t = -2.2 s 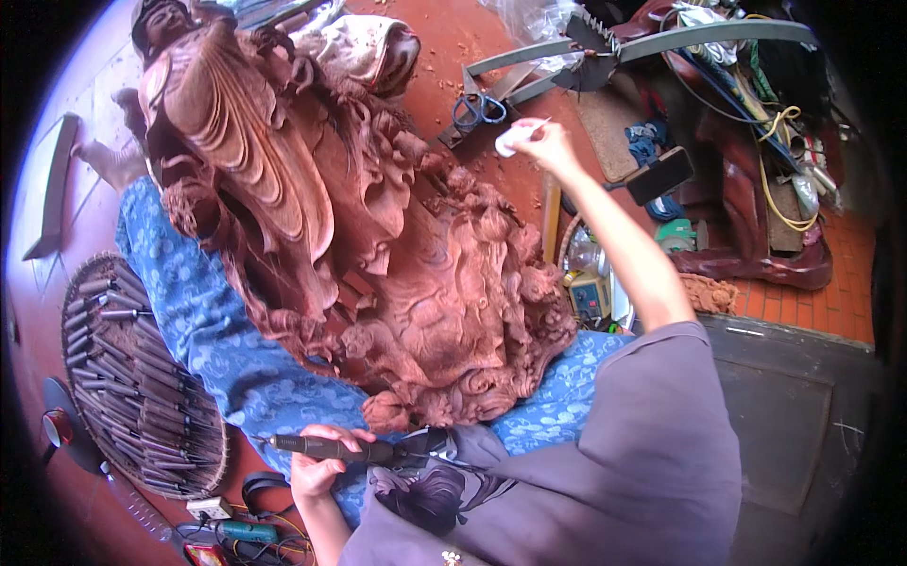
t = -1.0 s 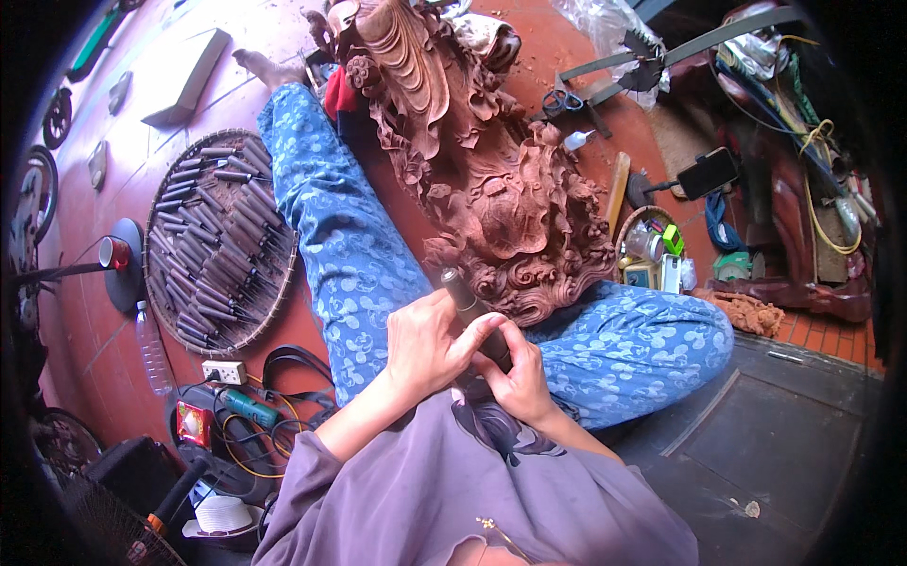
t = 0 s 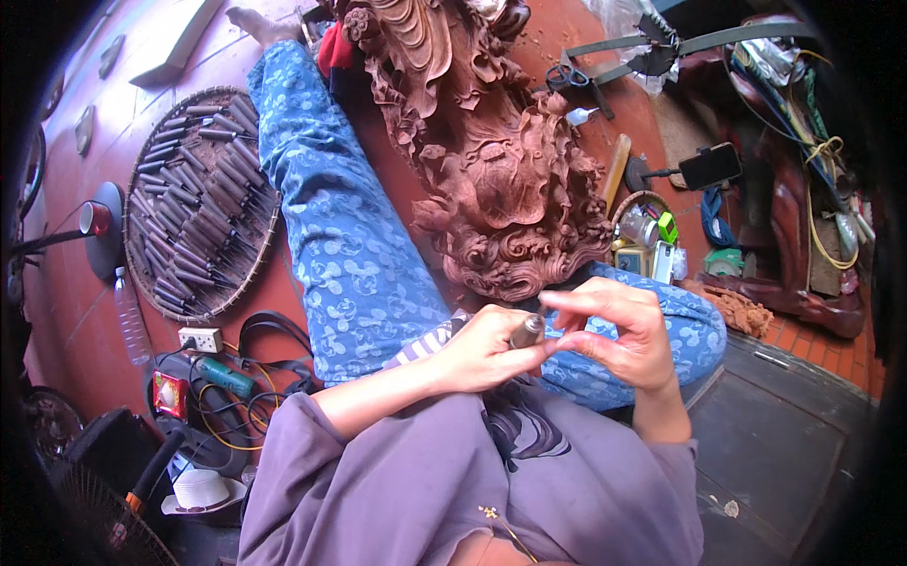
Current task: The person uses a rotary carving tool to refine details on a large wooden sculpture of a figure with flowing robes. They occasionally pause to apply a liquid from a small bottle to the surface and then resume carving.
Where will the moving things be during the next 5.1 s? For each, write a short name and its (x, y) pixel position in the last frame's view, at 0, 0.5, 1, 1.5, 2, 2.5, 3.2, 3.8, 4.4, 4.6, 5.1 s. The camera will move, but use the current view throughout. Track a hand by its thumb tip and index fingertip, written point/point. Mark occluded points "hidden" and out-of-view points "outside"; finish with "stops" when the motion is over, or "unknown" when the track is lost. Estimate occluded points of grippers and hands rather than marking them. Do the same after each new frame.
dark rotary carving tool: (526, 333) (521, 328) (494, 294) (481, 282) (480, 286) (478, 289) (483, 287) (486, 293) (513, 294) (499, 309) (498, 323)
small metal carving bit: (539, 313) (550, 301) (673, 79) (681, 72) (666, 71) hidden hidden hidden hidden hidden hidden
small metal carving bit: hidden hidden hidden hidden hidden hidden hidden (672, 42) (568, 208) (533, 225) (541, 290)
left hand: (555, 348)/(535, 357) (545, 341)/(527, 341) (521, 301)/(501, 322) (508, 287)/(494, 306) (506, 292)/(490, 307) (504, 295)/(483, 306) (510, 293)/(488, 302) (513, 299)/(491, 310) (544, 296)/(518, 319) (539, 311)/(513, 336) (531, 323)/(528, 338)
right hand: (561, 342)/(554, 302) (566, 307)/(556, 291) (683, 86)/(681, 78) (686, 77)/(689, 75) (663, 79)/(669, 74) (658, 89)/(664, 78) (670, 77)/(678, 75) (674, 46)/(678, 48) (590, 204)/(583, 201) (555, 225)/(541, 223) (552, 266)/(539, 260)

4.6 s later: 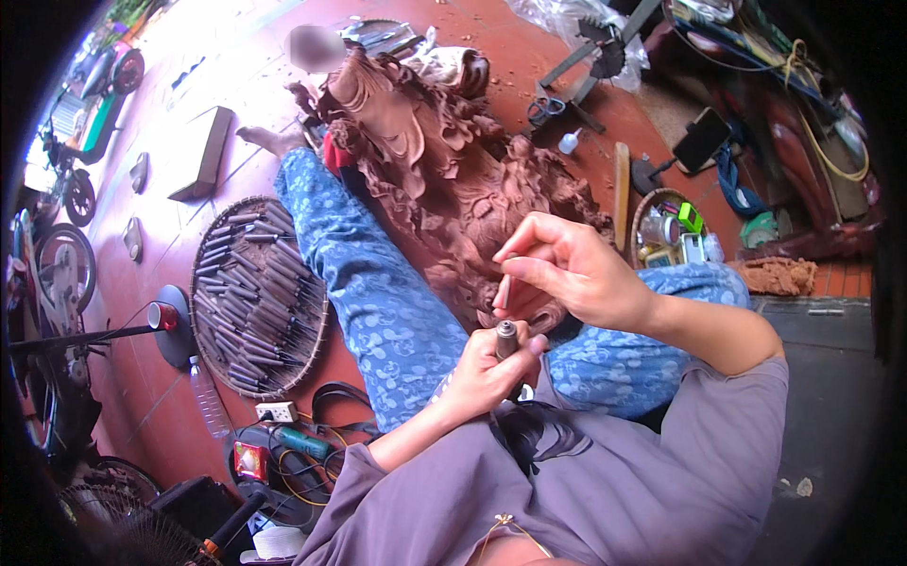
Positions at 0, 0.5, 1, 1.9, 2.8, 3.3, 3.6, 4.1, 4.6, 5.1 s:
dark rotary carving tool: (506, 344) (512, 356) (497, 345) (503, 338) (506, 293) (497, 312) (504, 308) (497, 317) (492, 346) (494, 344)
small metal carving bit: (499, 269) (518, 320) (485, 301) (438, 301) (443, 265) (432, 289) (437, 285) (430, 276) (424, 320) (431, 309)
left hand: (541, 338)/(525, 365) (540, 351)/(544, 365) (518, 329)/(522, 355) (511, 362)/(525, 325) unknown
right hand: (515, 264)/(509, 264) (520, 298)/(512, 296) (515, 312)/(494, 279) (529, 373)/(534, 379) (505, 328)/(513, 331) (499, 347)/(518, 340) (503, 344)/(517, 339) (504, 361)/(507, 351) (502, 388)/(508, 360) (498, 388)/(498, 356)

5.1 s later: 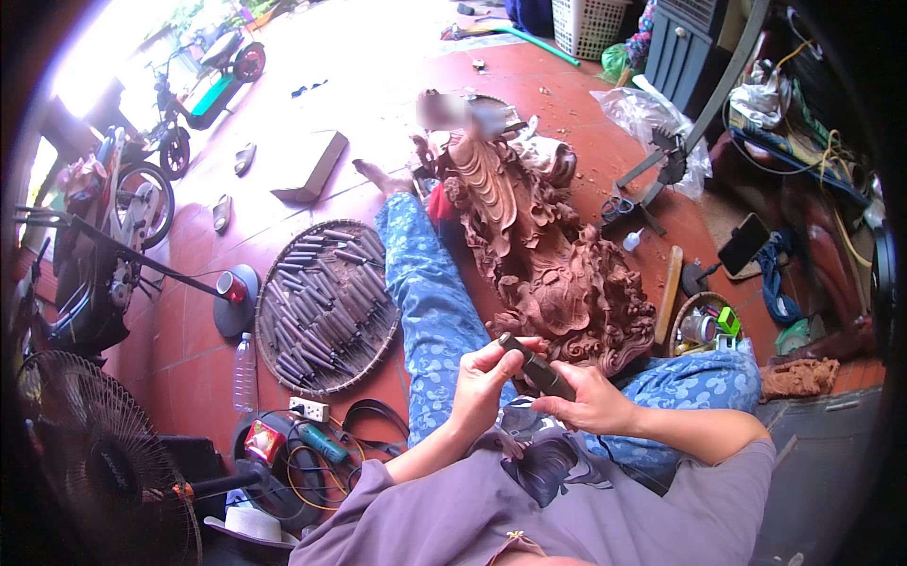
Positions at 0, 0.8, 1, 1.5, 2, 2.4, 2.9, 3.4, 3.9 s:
dark rotary carving tool: (540, 372) (541, 400) (541, 409) (527, 409) (509, 401) (512, 399) (516, 398) (499, 400) (526, 390)
small metal carving bit: (499, 334) (504, 339) (508, 352) (494, 357) (489, 350) (484, 345) (479, 338) (465, 342) hidden
left hand: (520, 355)/(535, 344) (511, 360)/(529, 362) (517, 370)/(536, 373) (504, 374)/(522, 375) (470, 356)/(491, 359) unknown
right hand: (536, 407)/(539, 388) (806, 482)/(767, 483) unknown

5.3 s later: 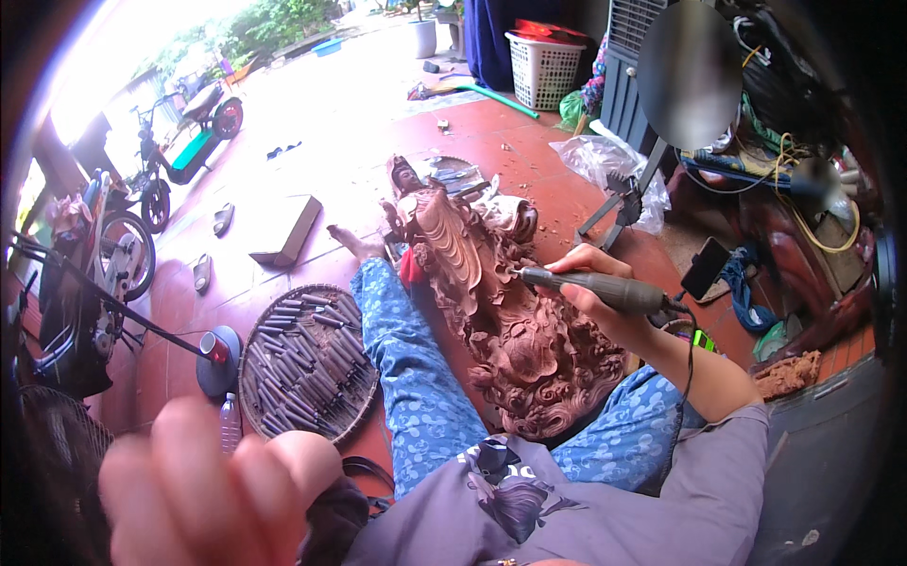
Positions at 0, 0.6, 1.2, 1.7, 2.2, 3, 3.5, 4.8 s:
dark rotary carving tool: (602, 289) (562, 267) (592, 275) (571, 265) (536, 290) (524, 306) (518, 303) (526, 310)
small metal carving bit: (514, 272) (484, 277) (532, 294) (531, 293) (506, 320) (495, 323) (488, 310) (500, 324)
right hand: (560, 291)/(550, 275) (530, 280)/(519, 272) (579, 279)/(566, 271) (562, 280)/(554, 266) (530, 306)/(520, 295) (519, 321)/(507, 308) (511, 315)/(499, 300) (521, 323)/(509, 310)

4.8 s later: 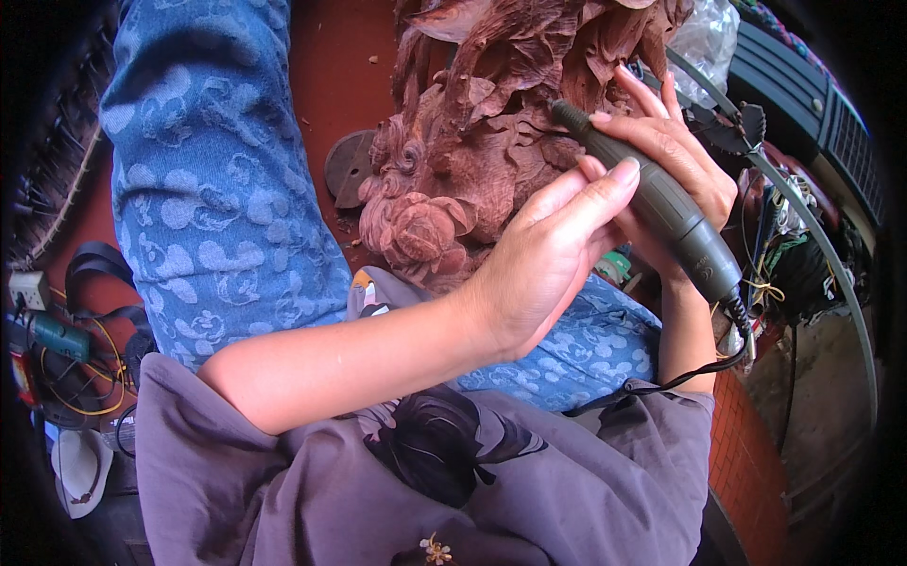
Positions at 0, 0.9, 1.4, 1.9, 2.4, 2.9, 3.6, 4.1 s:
dark rotary carving tool: (655, 195) (655, 210) (654, 205) (639, 272) (580, 258) (569, 254) stops
small metal carving bit: (547, 102) (546, 119) (541, 117) (577, 145) (548, 129) (538, 125) (544, 131) (538, 125)
left hand: (611, 157)/(651, 181) (614, 174)/(653, 198) (603, 167)/(652, 209) (623, 230)/(646, 236) (568, 193)/(594, 196) (559, 188)/(586, 188) (558, 195)/(584, 195) (555, 191)/(582, 187)
right hand: (593, 158)/(605, 115) (589, 193)/(602, 136) (586, 194)/(601, 134) (598, 239)/(636, 194) (550, 202)/(585, 173) (544, 202)/(572, 166) (551, 203)/(574, 171) (541, 204)/(572, 168)

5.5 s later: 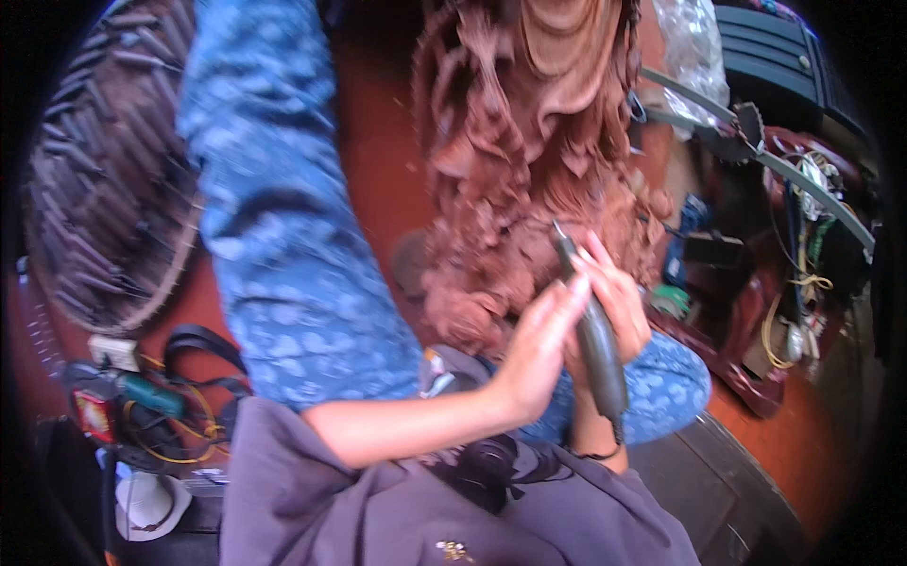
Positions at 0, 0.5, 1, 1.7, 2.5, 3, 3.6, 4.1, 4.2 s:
dark rotary carving tool: (592, 325) (709, 428) (700, 430) (693, 425) (709, 427) (711, 427) (712, 430) (715, 425) (715, 423)
small white squeeze bottle: hidden (584, 118) (584, 118) (664, 136) (538, 313) (460, 260) (569, 347) (579, 301) (576, 291)
small metal carving bit: (556, 226) (739, 353) (720, 375) (715, 369) (744, 365) (747, 358) (745, 361) (745, 355) (746, 350)
left hand: (570, 271)/(599, 267) (658, 313)/(645, 299) (563, 143)/(569, 109) (651, 158)/(663, 149) (503, 327)/(524, 266) (465, 264)/(442, 215) (569, 348)/(542, 288) (600, 306)/(581, 287) (598, 291)/(581, 287)
right hand: (559, 287)/(582, 250) (709, 396)/(734, 389) (701, 415)/(712, 403) (702, 414)/(709, 398) (730, 412)/(735, 391) (731, 409)/(738, 387) stops

